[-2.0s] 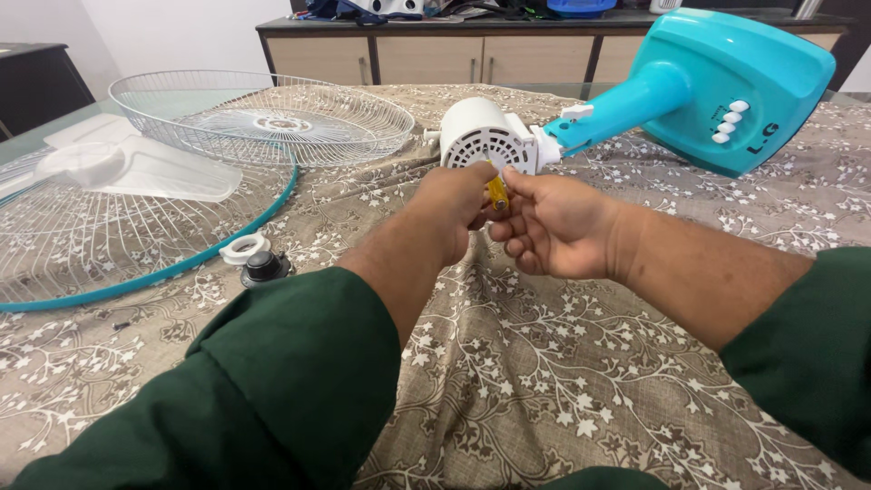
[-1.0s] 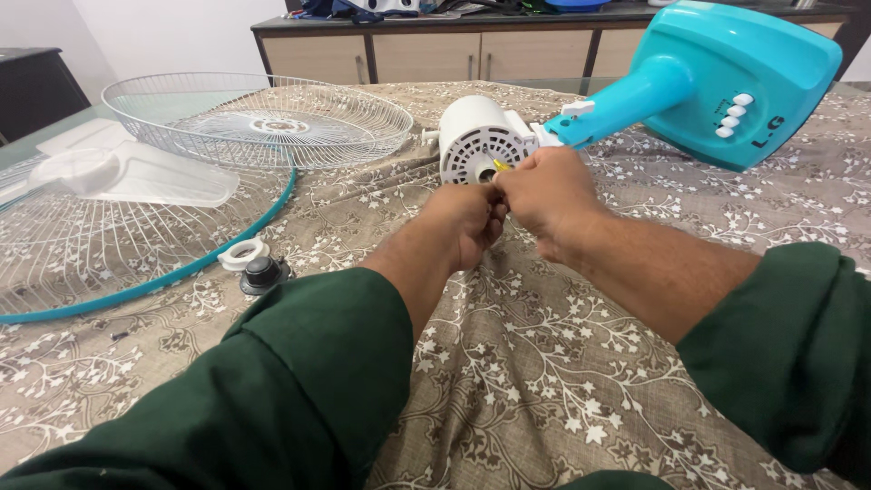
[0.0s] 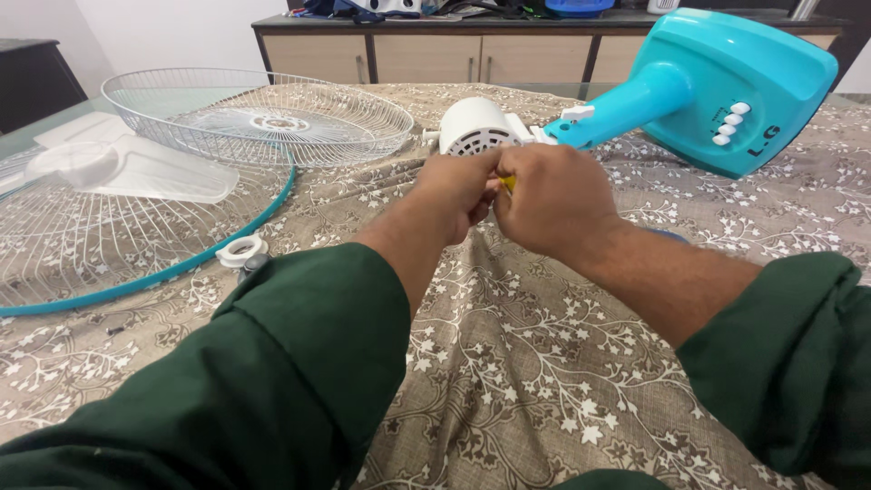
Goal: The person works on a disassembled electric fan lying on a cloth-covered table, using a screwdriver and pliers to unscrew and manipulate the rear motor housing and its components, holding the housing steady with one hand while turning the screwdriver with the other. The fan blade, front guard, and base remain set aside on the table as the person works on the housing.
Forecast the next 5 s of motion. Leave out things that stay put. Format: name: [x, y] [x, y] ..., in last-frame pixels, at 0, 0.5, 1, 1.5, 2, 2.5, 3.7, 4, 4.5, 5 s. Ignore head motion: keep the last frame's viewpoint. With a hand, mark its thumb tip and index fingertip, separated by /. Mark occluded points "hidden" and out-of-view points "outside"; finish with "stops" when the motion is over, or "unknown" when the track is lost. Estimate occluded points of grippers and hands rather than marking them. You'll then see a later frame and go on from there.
yellow-handled screwdriver: [508, 181] [498, 188] [515, 169] [508, 162] [525, 173] [532, 170] [580, 186] [566, 176] [586, 177] [570, 170]
white fan motor housing with teal stand: [482, 133] [486, 139] [479, 143] [479, 140] [485, 142] [491, 143] [494, 160] stops
left hand: [503, 148]/[497, 170] [488, 160]/[495, 178] [494, 182]/[501, 195] [497, 184]/[506, 195] [504, 185]/[511, 208] [524, 187]/[499, 215] [512, 209]/[488, 200] stops
right hand: [494, 184]/[501, 178] [512, 179]/[486, 206] [522, 153]/[508, 175] [522, 175]/[523, 170] [526, 158]/[526, 184] [539, 165]/[542, 201] [562, 191]/[580, 180] [566, 178]/[589, 202] [561, 183]/[600, 174] [566, 176]/[582, 173]

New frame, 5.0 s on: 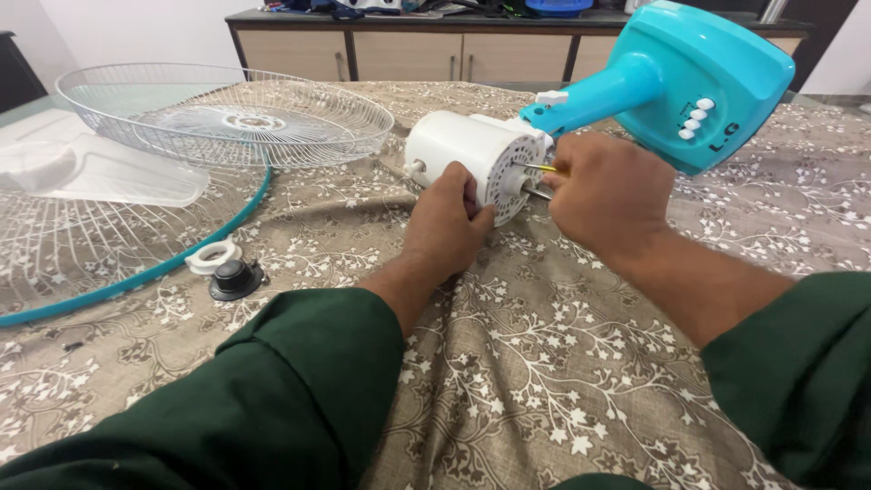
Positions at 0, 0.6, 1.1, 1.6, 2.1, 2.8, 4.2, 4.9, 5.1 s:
yellow-handled screwdriver: [550, 169] [556, 173] [545, 168] [557, 170] [546, 170] [543, 166] [531, 165] [529, 162] [548, 166]
right hand: [546, 176]/[562, 172] [565, 176]/[568, 171] [540, 162]/[561, 178] [555, 154]/[569, 187] [553, 176]/[557, 180] [545, 178]/[560, 169] [537, 167]/[554, 172] [542, 157]/[546, 165] [539, 175]/[556, 169]

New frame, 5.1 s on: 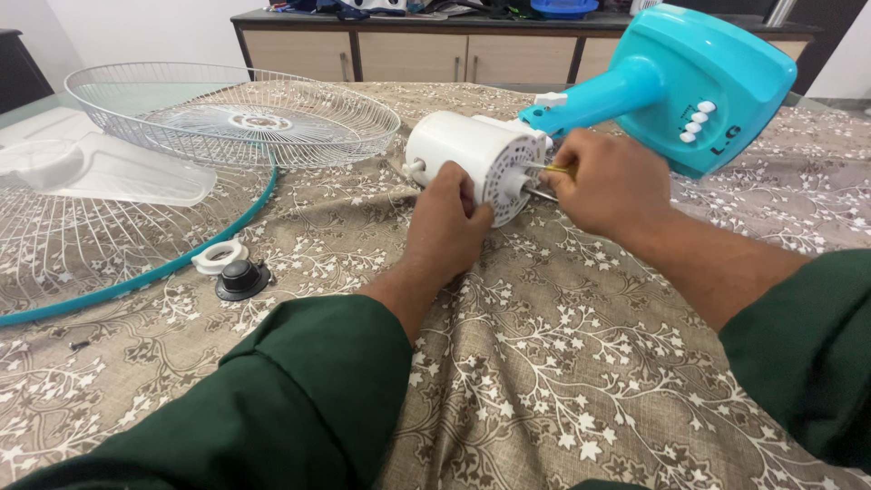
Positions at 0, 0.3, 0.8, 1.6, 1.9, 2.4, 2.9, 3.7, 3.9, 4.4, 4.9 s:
yellow-handled screwdriver: [555, 169] [558, 194] [467, 196] [476, 198] [462, 192] [464, 201] [463, 196] [475, 212] [466, 188] [478, 192] [496, 185]
white fan motor housing with teal stand: [472, 161] [469, 154] [462, 152] [459, 150] [460, 154] [460, 154] [461, 159] [461, 158] [462, 158] [456, 152] [461, 151]
left hand: [488, 207]/[467, 199] [464, 177]/[442, 171] [425, 179]/[408, 173] [489, 191]/[468, 219] [471, 202]/[456, 222] [470, 211]/[455, 230] [468, 201]/[455, 227] [468, 185]/[483, 210] [466, 171]/[483, 180] [469, 168]/[481, 183] [460, 169]/[464, 192]
right hand: [546, 178]/[563, 172] [541, 149]/[523, 194] [469, 203]/[484, 231] [476, 174]/[477, 194] [490, 181]/[483, 218] [480, 204]/[478, 237] [473, 207]/[485, 237] [475, 211]/[472, 234] [469, 212]/[488, 237] [510, 162]/[505, 224] [495, 168]/[492, 190]

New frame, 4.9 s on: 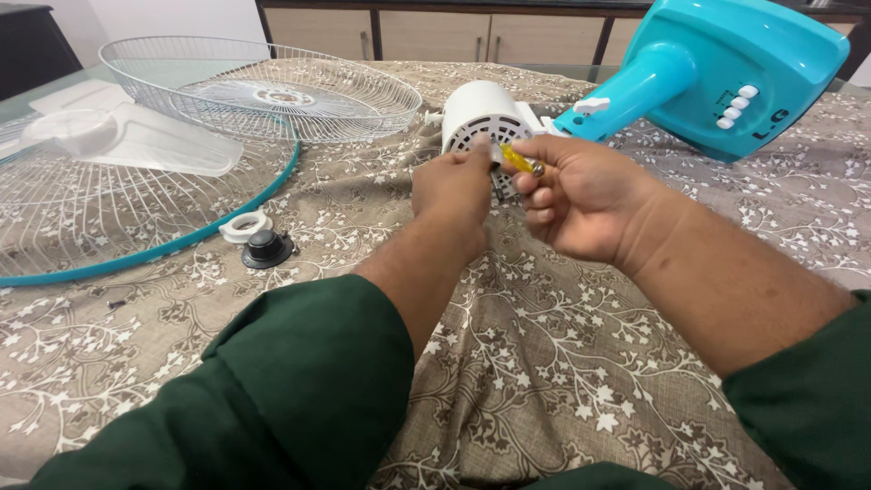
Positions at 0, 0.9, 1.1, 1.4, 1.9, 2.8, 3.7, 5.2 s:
yellow-handled screwdriver: [519, 161] [523, 142] [523, 148] [518, 152] [526, 148] [518, 144] [528, 143] [575, 241]
left hand: [483, 145]/[486, 169] [507, 179]/[509, 191] [509, 174]/[512, 192] [494, 162]/[475, 175] [480, 132]/[475, 94] [481, 126]/[472, 102] [478, 133]/[473, 104] [447, 169]/[418, 158]
right hand: [519, 143]/[515, 165] [535, 171]/[518, 147] [527, 178]/[513, 145] [519, 172]/[520, 168] [540, 164]/[538, 164] [535, 165]/[540, 175] [529, 165]/[536, 158] [676, 234]/[675, 225]

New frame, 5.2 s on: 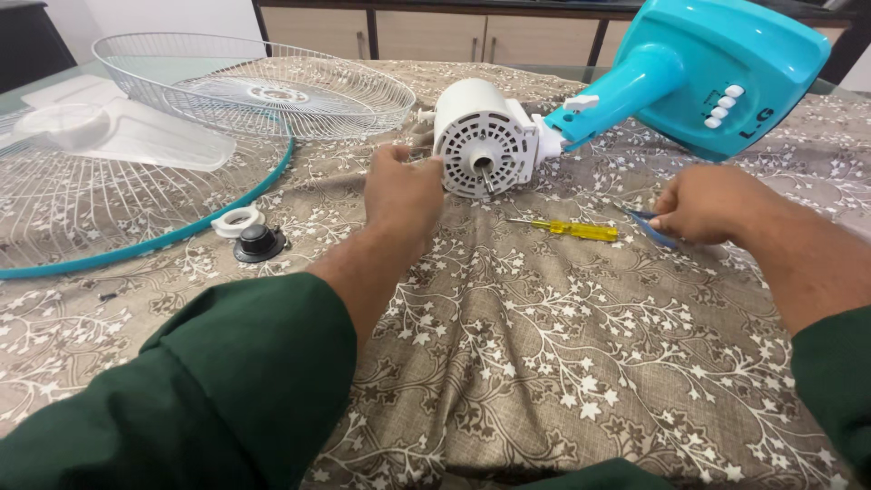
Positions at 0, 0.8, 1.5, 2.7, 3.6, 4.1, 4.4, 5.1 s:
blue-handled pliers: [648, 223] [484, 161] [488, 159] [487, 156] [464, 159] [440, 242] [446, 257] [523, 269]
left hand: [435, 165]/[407, 154] [492, 172]/[475, 188] [475, 164]/[466, 174] [482, 164]/[479, 186] [459, 173]/[459, 190] [434, 239]/[428, 244] [445, 254]/[436, 262] [519, 269]/[477, 274]
right hand: [661, 229]/[661, 220] [499, 163]/[496, 179] [504, 158]/[503, 168] [500, 152]/[505, 167] [562, 150]/[558, 163] [515, 221]/[506, 211] [498, 237]/[496, 227] [529, 257]/[525, 269]

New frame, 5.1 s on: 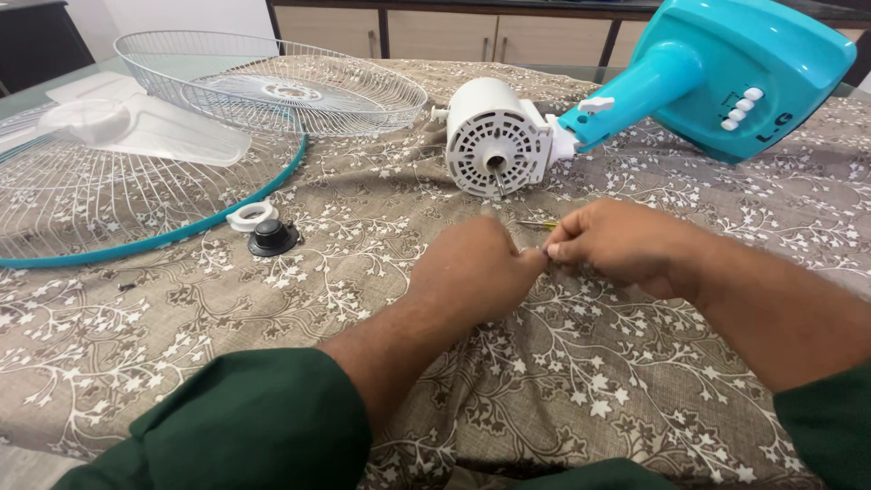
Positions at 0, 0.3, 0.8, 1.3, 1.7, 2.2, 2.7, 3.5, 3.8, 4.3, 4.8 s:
blue-handled pliers: [546, 255] [528, 259] [517, 254] [516, 252] [504, 243] [504, 222] [514, 215] [510, 218] [511, 220] [488, 200] [343, 216]
left hand: [541, 256]/[497, 260] [547, 288]/[507, 291] [524, 277]/[486, 265] [529, 276]/[492, 268] [490, 247]/[469, 246] [488, 212]/[469, 216] [487, 185]/[465, 197] [494, 178]/[479, 190] [504, 178]/[488, 191] [476, 152]/[465, 177] [317, 163]/[312, 190]
right hand: [549, 246]/[545, 259] [538, 250]/[539, 260] [529, 255]/[538, 258] [521, 255]/[532, 254] [520, 251]/[529, 267] [523, 230]/[527, 244] [547, 229]/[536, 215] [533, 195]/[527, 207] [530, 194]/[524, 207] [503, 169]/[504, 183] [356, 181]/[363, 196]

